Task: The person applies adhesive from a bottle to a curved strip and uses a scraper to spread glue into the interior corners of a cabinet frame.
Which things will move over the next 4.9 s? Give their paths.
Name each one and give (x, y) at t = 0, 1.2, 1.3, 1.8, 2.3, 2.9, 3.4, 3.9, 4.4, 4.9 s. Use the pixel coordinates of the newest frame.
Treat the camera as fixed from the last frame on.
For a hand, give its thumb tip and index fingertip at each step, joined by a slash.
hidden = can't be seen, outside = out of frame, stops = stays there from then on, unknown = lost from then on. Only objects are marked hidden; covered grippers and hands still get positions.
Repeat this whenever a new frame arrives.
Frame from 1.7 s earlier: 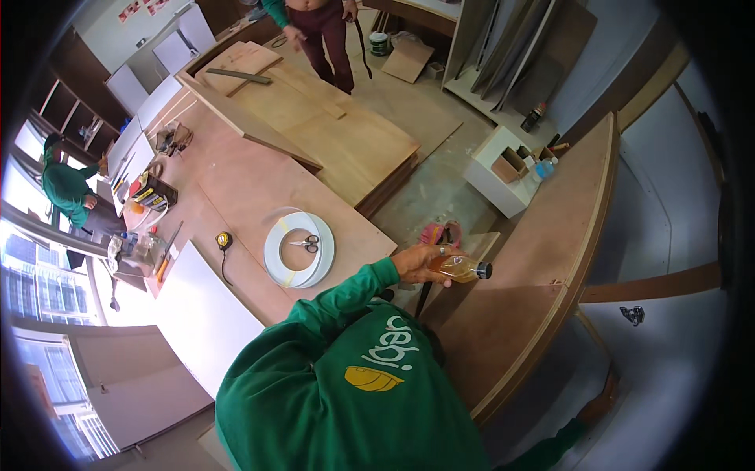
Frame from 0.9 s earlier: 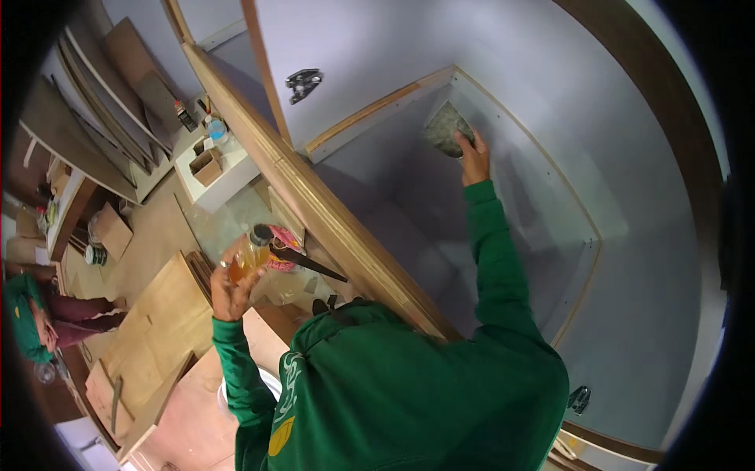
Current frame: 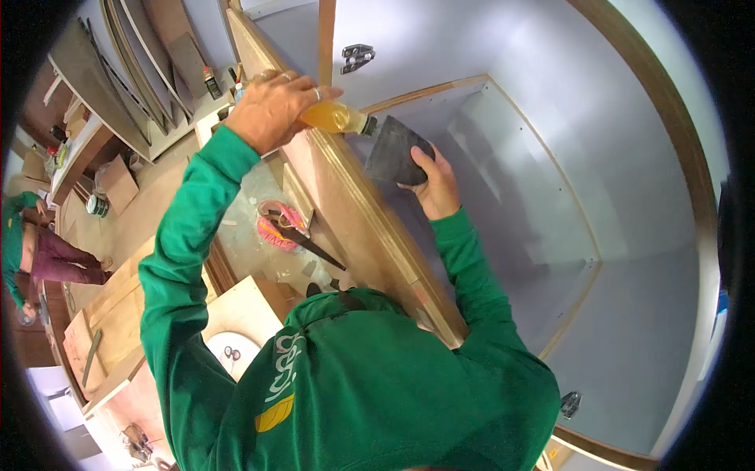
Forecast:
clear bottle of amber adhesive with black cap: (321, 113) (313, 97) (312, 94) (308, 100) (311, 109) (310, 118) (260, 95) (274, 56) (286, 48) (297, 41)
dark gray flat scraper: (398, 153) (378, 153) (379, 152) (375, 154) (383, 147) (392, 141) (474, 110) (469, 104) (477, 103) (474, 94)
left hand: (306, 117)/(338, 87) (290, 103)/(340, 77) (290, 102)/(339, 76) (287, 107)/(332, 80) (289, 113)/(333, 87) (298, 128)/(333, 99) (272, 96)/(259, 81) (287, 54)/(267, 49) (302, 47)/(279, 43) (313, 46)/(294, 40)
right hand: (420, 150)/(410, 141) (395, 147)/(384, 136) (396, 147)/(385, 135) (393, 148)/(381, 135) (400, 144)/(390, 130) (411, 137)/(397, 124) (486, 118)/(482, 106) (476, 110)/(469, 94) (488, 118)/(476, 104) (488, 105)/(474, 95)

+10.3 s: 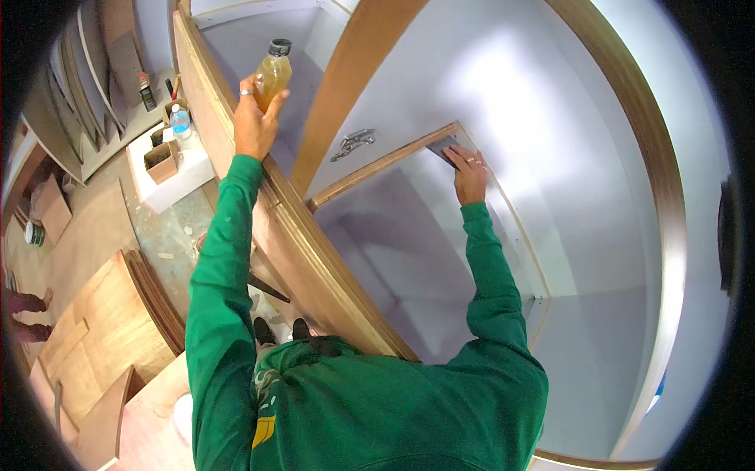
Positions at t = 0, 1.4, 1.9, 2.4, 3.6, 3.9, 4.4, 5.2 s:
clear bottle of amber adhesive with black cap: hidden (251, 192) (271, 217) (290, 222) (266, 236) (277, 239) (272, 234) (283, 237)
dark gray flat scraper: (445, 150) (401, 219) (369, 239) (364, 240) (353, 247) (362, 247) (361, 242) (360, 239)
right hand: (456, 162)/(445, 149) (421, 227)/(412, 221) (390, 246)/(378, 233) (384, 246)/(369, 230) (376, 248)/(364, 236) (383, 247)/(372, 238) (381, 247)/(369, 235) (379, 240)/(366, 231)

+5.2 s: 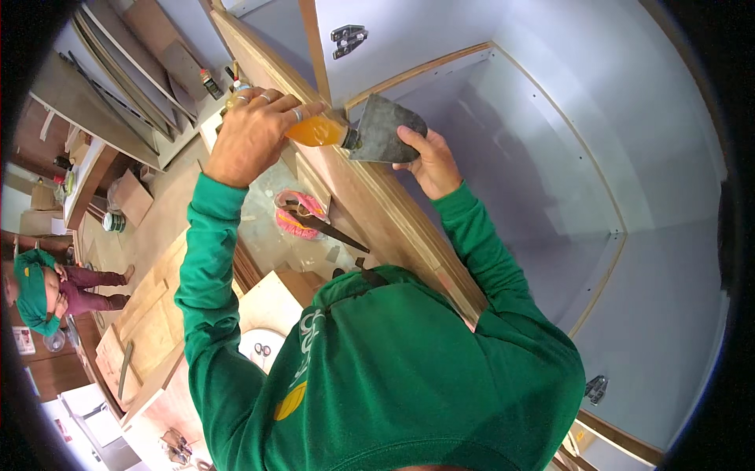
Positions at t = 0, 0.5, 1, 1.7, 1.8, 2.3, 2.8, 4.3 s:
clear bottle of amber adhesive with black cap: (304, 125) (303, 128) (262, 52) (291, 42) stops
dark gray flat scraper: (387, 132) (399, 104) (513, 62) (492, 55) (493, 56) (496, 54) stops
left hand: (286, 129)/(321, 102) (291, 139)/(310, 103) (272, 51)/(254, 43) (302, 43)/(286, 37) (303, 43)/(286, 37) (308, 39)/(289, 34) stops
right hand: (404, 130)/(394, 126) (421, 105)/(409, 103) (517, 71)/(520, 62) (504, 71)/(493, 55) (504, 72)/(493, 58) (509, 63)/(496, 53) stops

